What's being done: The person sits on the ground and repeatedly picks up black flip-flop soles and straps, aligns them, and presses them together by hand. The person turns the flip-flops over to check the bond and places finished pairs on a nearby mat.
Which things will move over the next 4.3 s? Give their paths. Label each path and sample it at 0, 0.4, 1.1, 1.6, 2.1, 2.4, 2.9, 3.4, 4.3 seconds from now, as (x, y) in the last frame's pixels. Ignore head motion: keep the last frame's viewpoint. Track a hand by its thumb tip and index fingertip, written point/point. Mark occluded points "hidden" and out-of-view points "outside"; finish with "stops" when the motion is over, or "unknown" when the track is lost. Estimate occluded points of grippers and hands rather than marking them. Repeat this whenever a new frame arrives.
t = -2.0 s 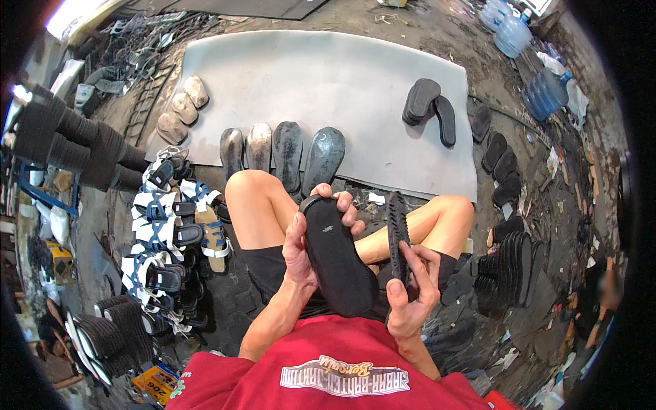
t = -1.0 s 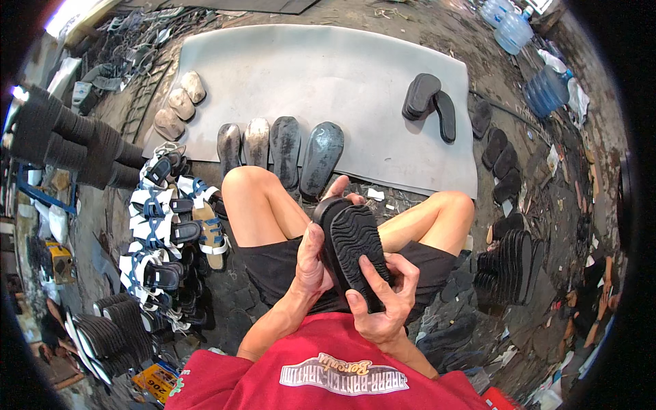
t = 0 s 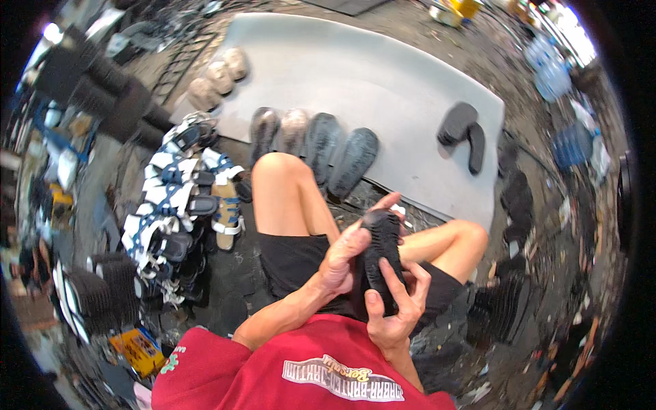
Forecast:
smooth black foam sole: (367, 261) (359, 274) (368, 260) (362, 262) (414, 264) (406, 288) (397, 290) (390, 285) (375, 285)
black treaded rubber outsole: (384, 258) (380, 258) (383, 272) (367, 263) (412, 270) (408, 295) (400, 297) (392, 293) (372, 293)
left hand: (363, 234)/(390, 197) (358, 229)/(388, 195) (364, 250)/(396, 217) (355, 212)/(364, 199) (342, 245)/(369, 249) (394, 271)/(417, 295) (381, 285)/(400, 318) (409, 297)/(427, 242) (382, 266)/(391, 252)
right hand: (366, 294)/(384, 263) (372, 289)/(387, 257) (364, 307)/(380, 273) (371, 290)/(395, 250) (468, 257)/(463, 252) (458, 260)/(451, 257) (441, 265)/(446, 262) (416, 268)/(425, 258) (393, 265)/(394, 261)

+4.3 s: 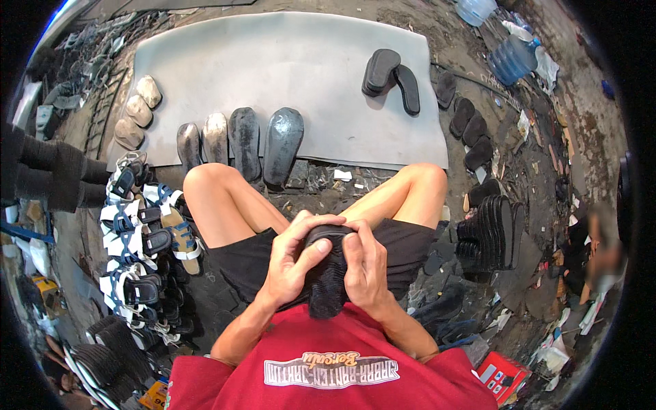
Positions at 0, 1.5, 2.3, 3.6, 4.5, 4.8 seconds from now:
smooth black foam sole: (327, 263) (324, 213) (321, 148) (372, 61) (383, 62) (383, 62)
black treaded rubber outsole: (328, 273) (319, 223) (317, 148) hidden hidden hidden
black treaded rubber outsole: (283, 145) (283, 145) (283, 145) (283, 145) (332, 230) (338, 255)
smooth black foam sole: hidden hidden hidden hidden (322, 227) (317, 244)
left hand: (325, 243)/(333, 223) (270, 222)/(294, 222) (295, 180)/(302, 188) (343, 190)/(351, 195) (329, 192)/(321, 176) (323, 211)/(323, 204)
right hand: (336, 238)/(341, 231) (358, 205)/(340, 201) (352, 177)/(343, 194) (352, 74)/(362, 57) (335, 205)/(332, 205) (343, 254)/(339, 246)

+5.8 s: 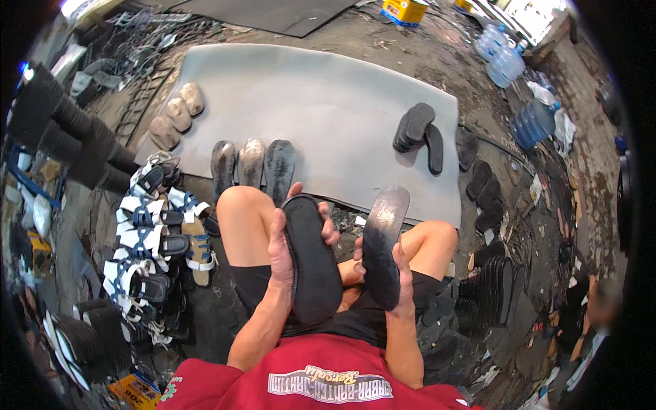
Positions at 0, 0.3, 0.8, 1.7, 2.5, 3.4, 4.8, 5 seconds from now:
black treaded rubber outsole: (383, 247) (365, 268) (345, 274) (335, 277) (375, 279) (370, 314) (346, 319) (344, 321)
smooth black foam sole: (311, 259) (320, 272) (313, 274) (306, 270) (372, 270) (369, 304) (351, 311) (348, 312)
left hand: (275, 210)/(301, 184) (291, 242)/(319, 193) (301, 256)/(333, 200) (309, 256)/(329, 220) (315, 266)/(343, 243) (348, 307)/(386, 296) (362, 316)/(372, 284) (358, 321)/(370, 285)
right hand: (400, 246)/(371, 234) (344, 304)/(367, 267) (328, 309)/(345, 274) (324, 312)/(337, 273) (434, 246)/(429, 239) (386, 289)/(391, 279) (365, 297)/(385, 287) (369, 291)/(375, 276)

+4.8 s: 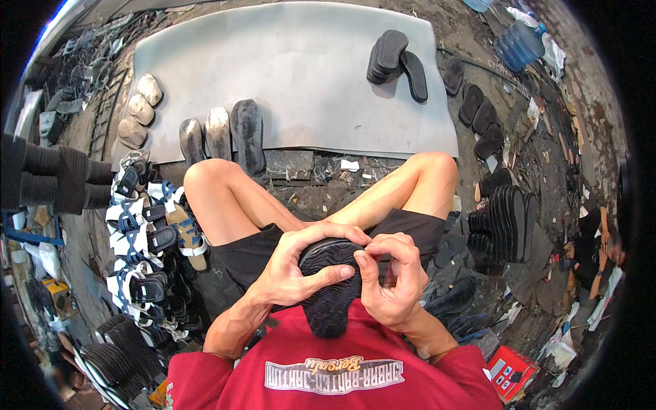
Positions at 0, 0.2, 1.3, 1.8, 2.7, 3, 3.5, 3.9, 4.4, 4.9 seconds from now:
black treaded rubber outsole: (330, 287) (327, 290) (339, 233) (361, 206) (328, 157) (360, 131) hidden hidden hidden hidden
smooth black foam sole: (329, 279) (325, 282) (338, 222) (358, 193) (330, 158) (362, 132) (434, 52) (419, 75) stops
black treaded rubber outsole: (247, 134) (247, 134) (247, 134) (247, 134) (247, 134) (247, 134) (247, 134) (247, 134) (259, 128) (337, 214)
left hand: (352, 278)/(358, 238) (347, 285)/(355, 240) (306, 192)/(312, 216) (306, 193)/(324, 197) (303, 188)/(323, 190) (351, 153)/(340, 142) (327, 127)/(326, 124) (297, 127)/(293, 123) (297, 165)/(288, 157) (363, 185)/(344, 147)
right hand: (352, 255)/(372, 240) (353, 249)/(359, 228) (365, 190)/(356, 209) (404, 182)/(383, 176) (363, 182)/(350, 194) (374, 154)/(374, 136) (419, 67)/(434, 61) (383, 85)/(383, 71) (269, 148)/(249, 146) (341, 201)/(343, 188)

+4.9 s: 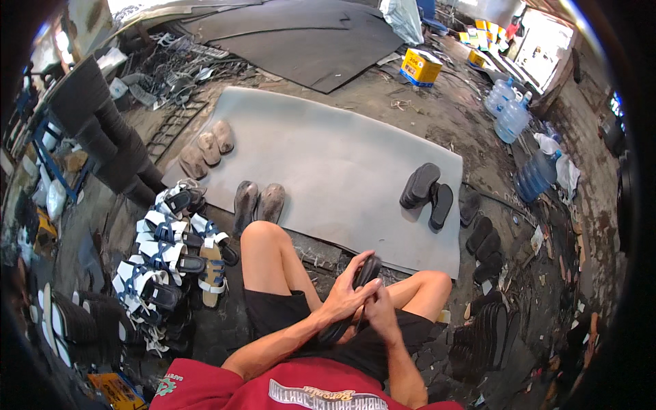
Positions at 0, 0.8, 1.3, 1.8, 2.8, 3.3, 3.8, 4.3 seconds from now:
black treaded rubber outsole: (354, 297) (386, 319) (380, 305) (334, 296) (322, 293) (321, 292) (319, 292) (318, 298)
smooth black foam sole: (348, 297) (292, 287) (303, 293) (306, 297) stops
left hand: (378, 281)/(372, 251) (264, 244)/(289, 225) (273, 251)/(301, 232) (287, 269)/(313, 239) (294, 273)/(322, 240) (296, 273)/(323, 239) (299, 272)/(321, 239) (309, 266)/(321, 250)
right hand: (356, 291)/(359, 282) (416, 305)/(388, 297) (393, 303)/(379, 289) (324, 335)/(335, 303) (321, 332)/(328, 298) (321, 331)/(328, 297) (321, 329)/(326, 296) (316, 329)/(321, 295)

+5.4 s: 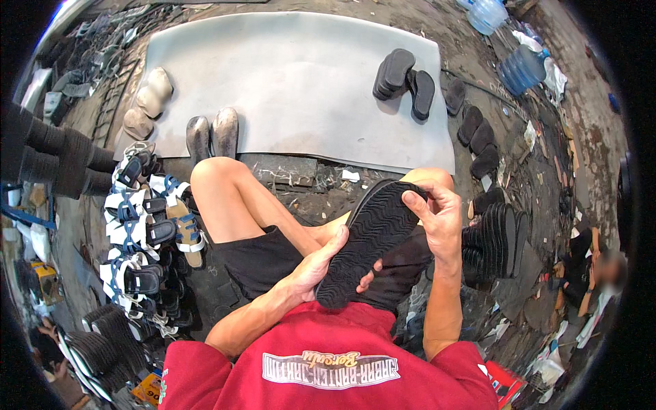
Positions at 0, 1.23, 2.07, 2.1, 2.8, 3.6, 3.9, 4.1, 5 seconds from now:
black treaded rubber outsole: (370, 243) (340, 263) (327, 270) (327, 269) (323, 270) (340, 237) (349, 220) (337, 220) (309, 155)
smooth black foam sole: (364, 236) (336, 256) (326, 264) (326, 263) (320, 268) (339, 229) (346, 208) (335, 206) (315, 156)
left hand: (338, 224)/(378, 247) (348, 261)/(359, 208) (348, 262)/(355, 229) (348, 262)/(354, 229) (324, 208)/(320, 217) (312, 193)/(312, 220) (292, 196)/(315, 216) (278, 182)/(302, 202) (280, 186)/(283, 188)
right hand: (403, 198)/(403, 189) (363, 237)/(370, 226) (351, 245)/(373, 227) (350, 243)/(372, 226) (346, 216)/(339, 234) (370, 194)/(351, 220) (392, 185)/(373, 206) (390, 194)/(361, 206) (342, 196)/(336, 202)

